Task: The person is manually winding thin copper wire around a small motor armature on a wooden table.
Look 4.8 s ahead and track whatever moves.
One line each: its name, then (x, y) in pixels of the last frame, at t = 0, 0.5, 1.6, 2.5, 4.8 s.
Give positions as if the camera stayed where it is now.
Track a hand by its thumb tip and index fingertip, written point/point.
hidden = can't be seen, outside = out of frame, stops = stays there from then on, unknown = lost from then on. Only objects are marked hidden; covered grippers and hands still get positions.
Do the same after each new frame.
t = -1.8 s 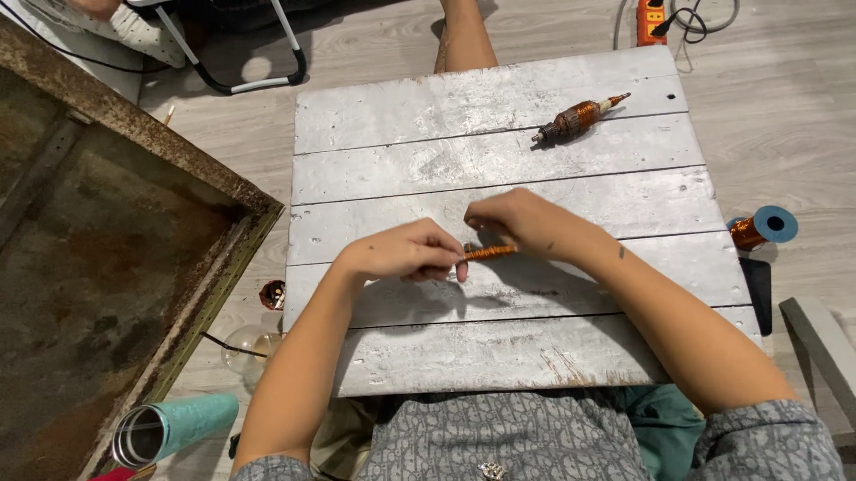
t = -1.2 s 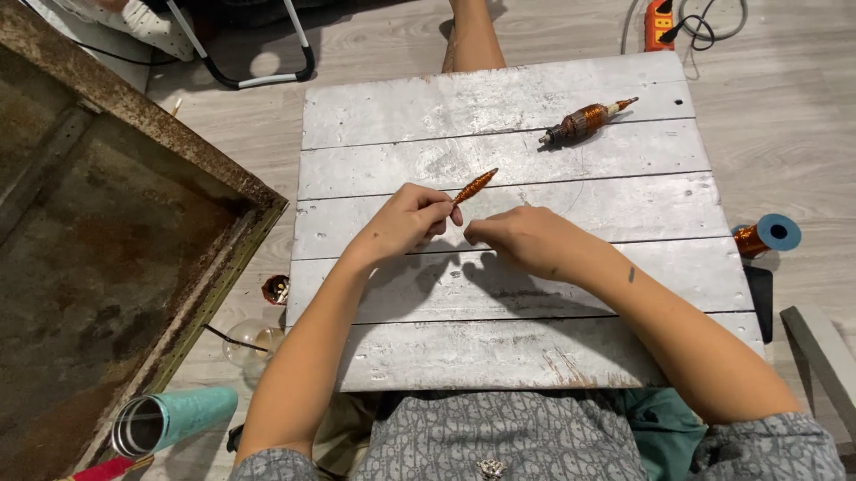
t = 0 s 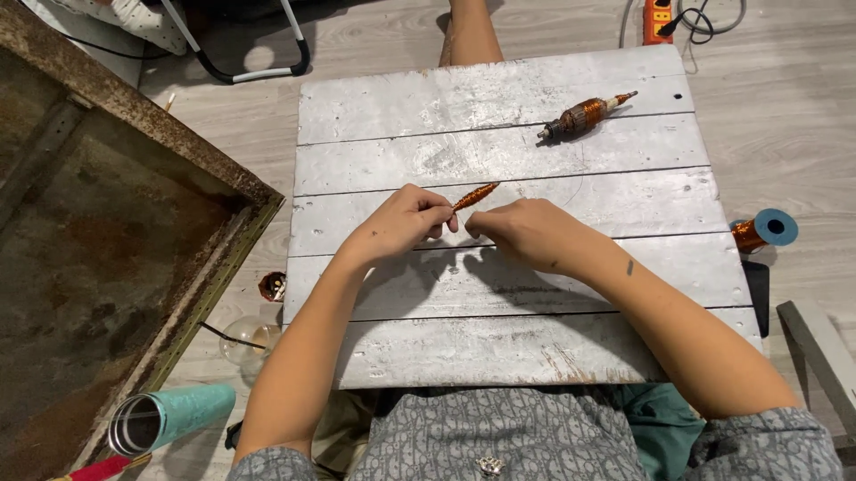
thin rod wound with copper wire: (467, 200) (488, 238) (465, 194) (474, 210) (178, 120)
left hand: (445, 212)/(453, 234) (463, 245)/(469, 265) (442, 208)/(450, 230) (457, 219)/(463, 239) (183, 132)/(211, 142)
right hand: (494, 222)/(463, 223) (505, 230)/(458, 212) (487, 222)/(465, 223) (486, 227)/(469, 224) (713, 465)/(716, 459)

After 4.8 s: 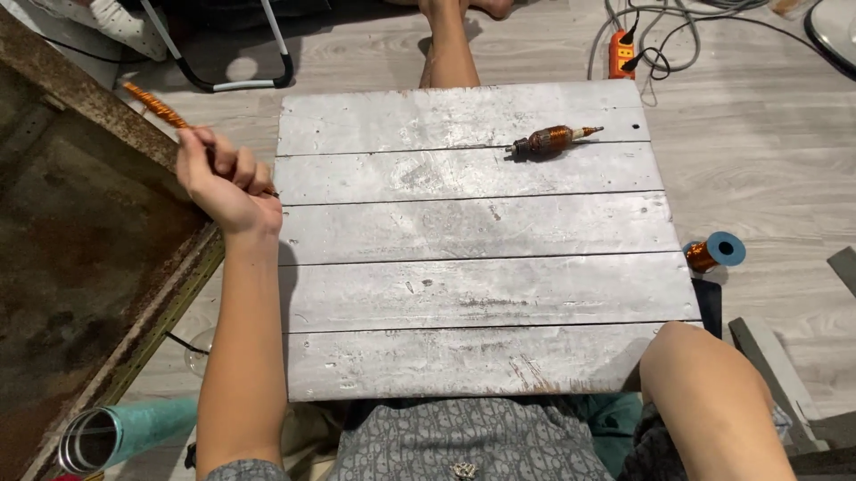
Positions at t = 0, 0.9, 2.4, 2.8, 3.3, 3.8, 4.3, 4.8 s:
thin rod wound with copper wire: (174, 119) (443, 204) (420, 198) (430, 201) (409, 155) (451, 244) (457, 260) (453, 259)
left hand: (178, 131)/(205, 143) (423, 216)/(420, 241) (404, 215)/(405, 229) (412, 219)/(420, 234) (389, 183)/(399, 200) (429, 248)/(424, 268) (431, 256)/(427, 280) (430, 254)/(421, 275)
right hand: outside/(677, 475) (454, 233)/(454, 244) (450, 221)/(455, 230) (451, 199)/(452, 220) (446, 221)/(453, 242) (456, 208)/(461, 217) (454, 215)/(451, 228) (463, 224)/(460, 236)

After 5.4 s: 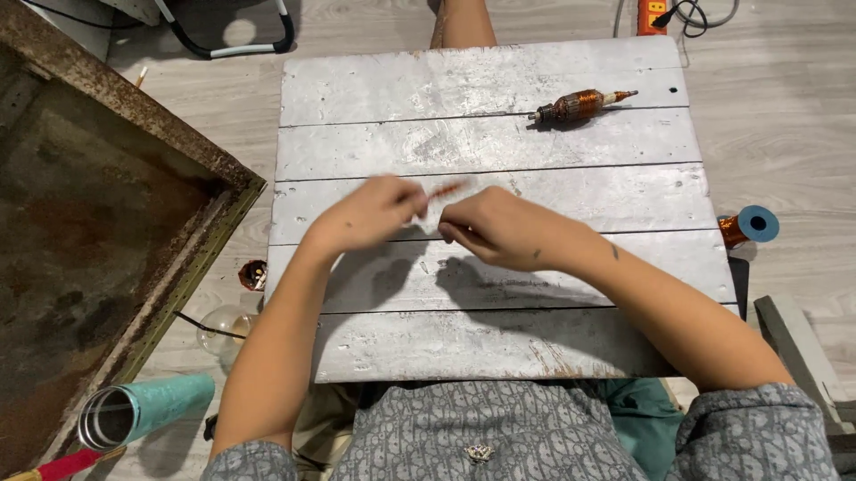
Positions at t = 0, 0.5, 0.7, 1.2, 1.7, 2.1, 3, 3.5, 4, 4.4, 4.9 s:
thin rod wound with copper wire: (443, 192) (438, 163) (454, 249) (450, 251) (447, 247) (446, 249) (456, 231) (452, 256) (451, 260) (448, 240) (454, 251)
left hand: (419, 204)/(420, 226) (413, 191)/(419, 211) (429, 241)/(419, 264) (427, 241)/(414, 265) (426, 244)/(414, 264) (420, 242)/(410, 264) (432, 233)/(425, 258) (429, 249)/(415, 272) stops
right hand: (448, 221)/(457, 241) (447, 217)/(451, 231) (463, 200)/(456, 202) (449, 210)/(448, 222) (453, 215)/(453, 221) (458, 203)/(452, 208) (461, 209)/(457, 218) (468, 201)/(449, 200) (454, 210)/(442, 215) (446, 214)/(446, 228) (445, 206)/(453, 231)

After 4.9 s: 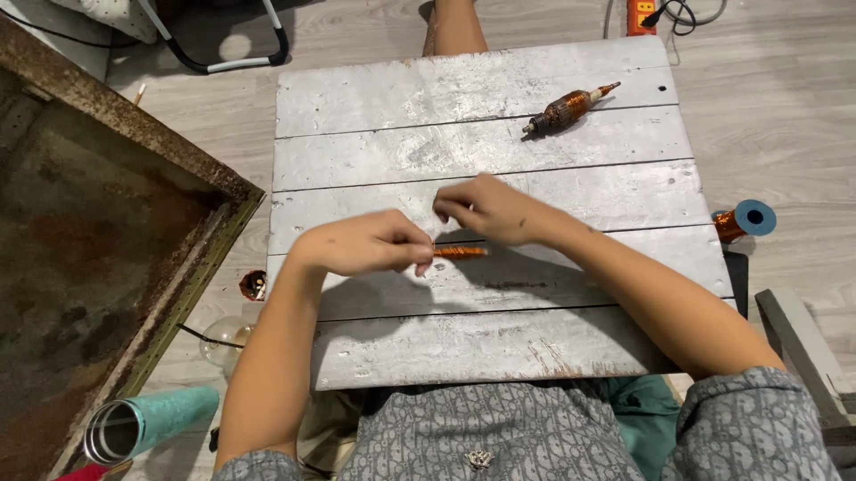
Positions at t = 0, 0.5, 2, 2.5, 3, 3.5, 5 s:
thin rod wound with copper wire: (452, 251) (449, 253) (425, 174) (424, 159) (418, 153) (434, 175) (452, 202)
left hand: (423, 244)/(411, 272) (426, 249)/(415, 273) (403, 195)/(410, 216) (404, 188)/(410, 214) (397, 174)/(412, 193) (412, 189)/(425, 209) (431, 213)/(435, 235)
right hand: (442, 206)/(451, 230) (442, 211)/(450, 237) (462, 219)/(440, 223) (469, 210)/(453, 218) (466, 197)/(464, 211) (467, 208)/(472, 228) (478, 185)/(467, 191)

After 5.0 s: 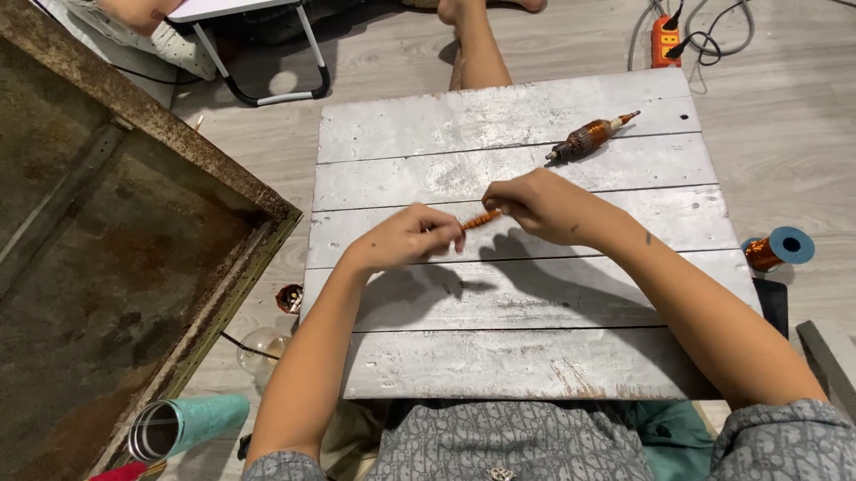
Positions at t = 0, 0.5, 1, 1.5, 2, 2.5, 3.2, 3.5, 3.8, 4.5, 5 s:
thin rod wound with copper wire: (476, 222) (486, 209) (491, 204) (481, 187) (443, 173) (368, 122) (473, 190) (489, 219) (497, 241) stops
left hand: (456, 232)/(460, 253) (464, 219)/(471, 231) (479, 218)/(487, 227) (487, 192)/(478, 212) (453, 171)/(444, 193) (376, 126)/(377, 152) (473, 194)/(467, 203) (490, 225)/(480, 233) (491, 245)/(476, 251) (496, 248)/(484, 250) (506, 246)/(490, 250)
right hand: (501, 207)/(490, 212) (509, 220)/(505, 217) (504, 210)/(506, 207) (526, 195)/(509, 176) (603, 149)/(589, 109) (601, 151)/(597, 112) (508, 211)/(504, 167) (509, 233)/(511, 243) (514, 221)/(520, 228) (522, 222)/(525, 229) (521, 229)/(520, 233)

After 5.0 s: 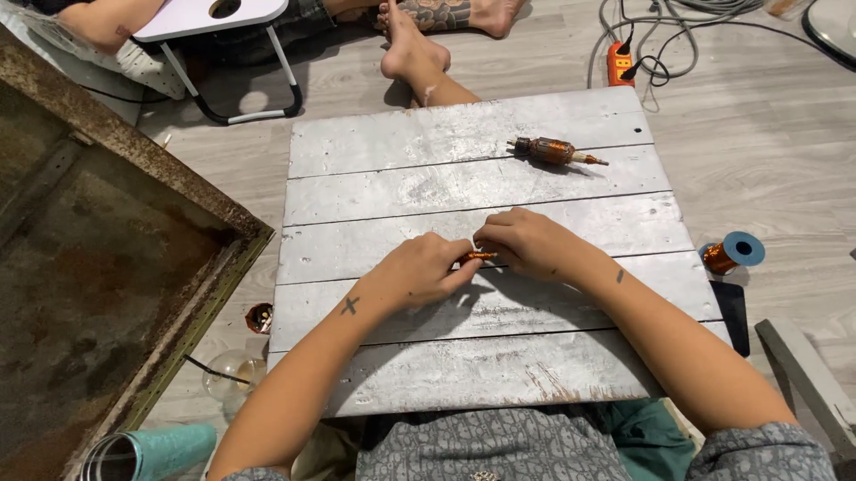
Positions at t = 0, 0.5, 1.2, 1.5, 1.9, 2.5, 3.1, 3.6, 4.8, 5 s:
thin rod wound with copper wire: (471, 257) (463, 230) (455, 226) (455, 222) (441, 219) (403, 198) (348, 162) (329, 152) (285, 206) (280, 207)
motor armature with copper windings: (551, 151) (551, 151) (548, 153) (549, 156) (529, 177) (537, 177) (556, 162) (559, 160) (599, 162) (611, 142)
left hand: (475, 259)/(460, 264) (461, 242)/(444, 242) (471, 225)/(442, 244) (469, 223)/(438, 237) (458, 218)/(423, 230) (427, 200)/(398, 217) (364, 153)/(341, 196) (342, 140)/(337, 177) (219, 131)/(249, 163) (206, 139)/(240, 160)
right hand: (489, 242)/(489, 247) (488, 243)/(484, 235) (547, 175)/(533, 148) (549, 170)/(544, 141) (539, 168)/(533, 148) (556, 192)/(528, 168) (556, 176)/(545, 147) (562, 172)/(569, 131) (607, 180)/(600, 146) (613, 168)/(612, 131)

